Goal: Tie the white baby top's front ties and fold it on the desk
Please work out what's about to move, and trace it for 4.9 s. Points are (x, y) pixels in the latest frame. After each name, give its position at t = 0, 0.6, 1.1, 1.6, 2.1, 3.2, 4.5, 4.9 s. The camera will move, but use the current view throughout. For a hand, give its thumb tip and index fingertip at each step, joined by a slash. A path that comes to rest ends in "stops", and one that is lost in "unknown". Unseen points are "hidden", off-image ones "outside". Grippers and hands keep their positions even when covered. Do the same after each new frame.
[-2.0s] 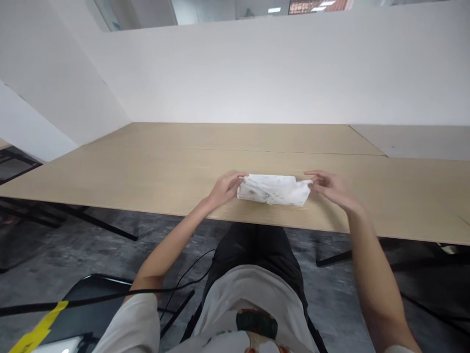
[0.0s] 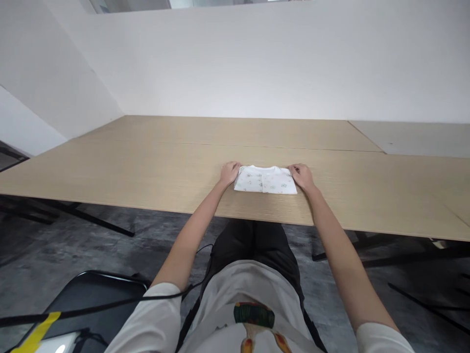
white patterned baby top: (265, 179) (265, 180) (278, 142) (267, 187) (271, 196) (267, 188) stops
left hand: (239, 164)/(243, 168) (243, 168)/(243, 168) (239, 112)/(235, 114) (241, 152)/(237, 153) (217, 171)/(212, 173) (255, 163)/(254, 166) (267, 167)/(269, 163) (262, 176)/(263, 177)
right hand: (290, 167)/(287, 171) (287, 169)/(287, 170) (341, 115)/(341, 121) (296, 157)/(301, 157) (320, 183)/(314, 178) unknown

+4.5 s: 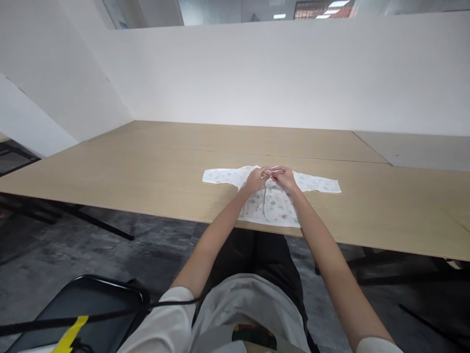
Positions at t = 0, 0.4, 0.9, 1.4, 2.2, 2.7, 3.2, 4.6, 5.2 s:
left hand: (270, 176)/(272, 171) (265, 185)/(266, 185) (266, 183)/(267, 184) (270, 187)/(268, 191) (266, 199)/(265, 199) (264, 199)/(267, 198) (265, 200)/(267, 198) (267, 178)/(269, 176) (266, 175)/(268, 172)
right hand: (272, 174)/(272, 170) (272, 183)/(269, 181) (271, 185)/(271, 180) (270, 179)/(274, 176) (269, 200)/(271, 202) (270, 200)/(275, 201) (267, 199)/(276, 199) (272, 177)/(270, 178) (271, 176)/(270, 178)

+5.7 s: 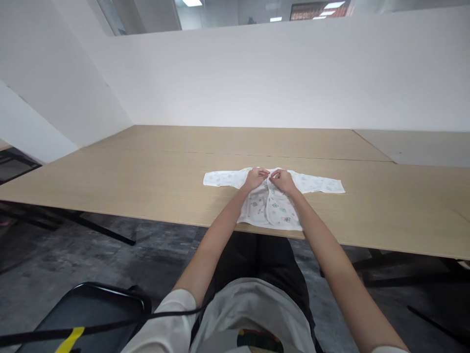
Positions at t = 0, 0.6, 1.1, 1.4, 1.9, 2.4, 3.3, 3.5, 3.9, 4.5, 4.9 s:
left hand: (268, 175)/(270, 174) (266, 177)/(269, 174) (266, 177)/(269, 174) (266, 176)/(269, 173) (264, 177)/(268, 176) (262, 185)/(267, 187) (267, 186)/(271, 186) (267, 187)/(270, 185) (268, 186)/(271, 180) (264, 194)/(266, 196) (267, 200)/(271, 200)
right hand: (271, 179)/(271, 178) (269, 178)/(270, 179) (269, 178)/(270, 179) (270, 176)/(272, 178) (273, 177)/(273, 178) (267, 188)/(274, 192) (274, 188)/(275, 189) (275, 188)/(276, 190) (275, 188)/(279, 189) (268, 195)/(276, 198) (270, 202)/(278, 203)

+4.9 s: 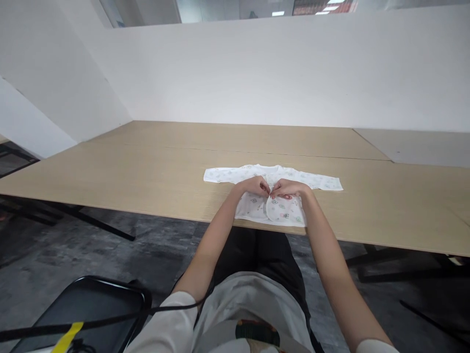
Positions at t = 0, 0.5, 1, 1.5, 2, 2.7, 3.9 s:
white patterned baby top: (270, 196) (270, 197) (270, 197) (270, 196) (269, 196) (270, 196) (272, 160)
left hand: (266, 197)/(270, 197) (269, 198)/(270, 197) (269, 197)/(272, 196) (268, 197)/(269, 193) (268, 196)/(271, 192) (268, 200)/(269, 195) (226, 142)/(217, 138)
right hand: (269, 198)/(276, 200) (271, 197)/(281, 196) (273, 197)/(278, 198) (272, 198)/(274, 199) (270, 199)/(275, 199) (270, 199)/(275, 198) (339, 148)/(344, 148)

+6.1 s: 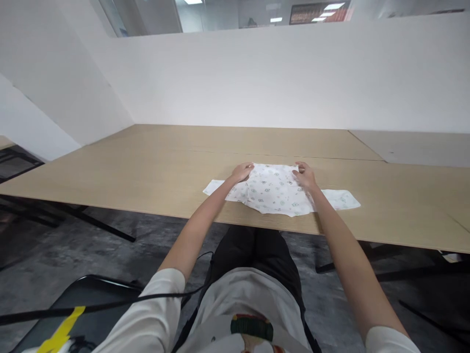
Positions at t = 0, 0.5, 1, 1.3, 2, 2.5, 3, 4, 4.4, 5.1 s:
white patterned baby top: (273, 189) (274, 189) (273, 189) (271, 188) (273, 189) (274, 187) (273, 189) (266, 191) (266, 181) (264, 180)
right hand: (294, 172)/(295, 164) (312, 179)/(308, 174) unknown

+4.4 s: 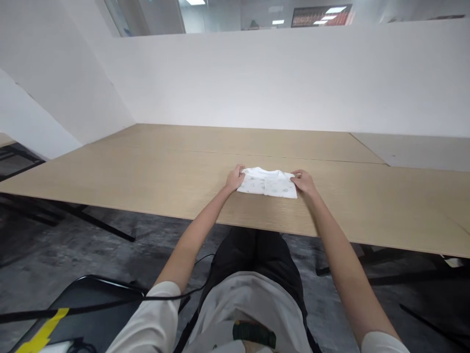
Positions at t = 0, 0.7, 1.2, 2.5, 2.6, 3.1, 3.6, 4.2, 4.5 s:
white patterned baby top: (267, 182) (266, 182) (267, 183) (280, 141) (281, 134) (261, 202) (265, 191) stops
left hand: (242, 176)/(244, 167) (239, 171)/(240, 169) (243, 175)/(243, 173) (240, 110)/(241, 112) (236, 97)/(239, 99) (236, 174)/(232, 173) (221, 168)/(222, 166) (264, 175)/(264, 175) (263, 175)/(265, 175)
right hand: (292, 180)/(291, 175) (295, 173)/(297, 176) (291, 179)/(290, 177) (337, 112)/(340, 115) (342, 99)/(346, 101) (296, 185)/(298, 183) (318, 175)/(316, 167) (268, 174)/(265, 174) (268, 175)/(265, 175)

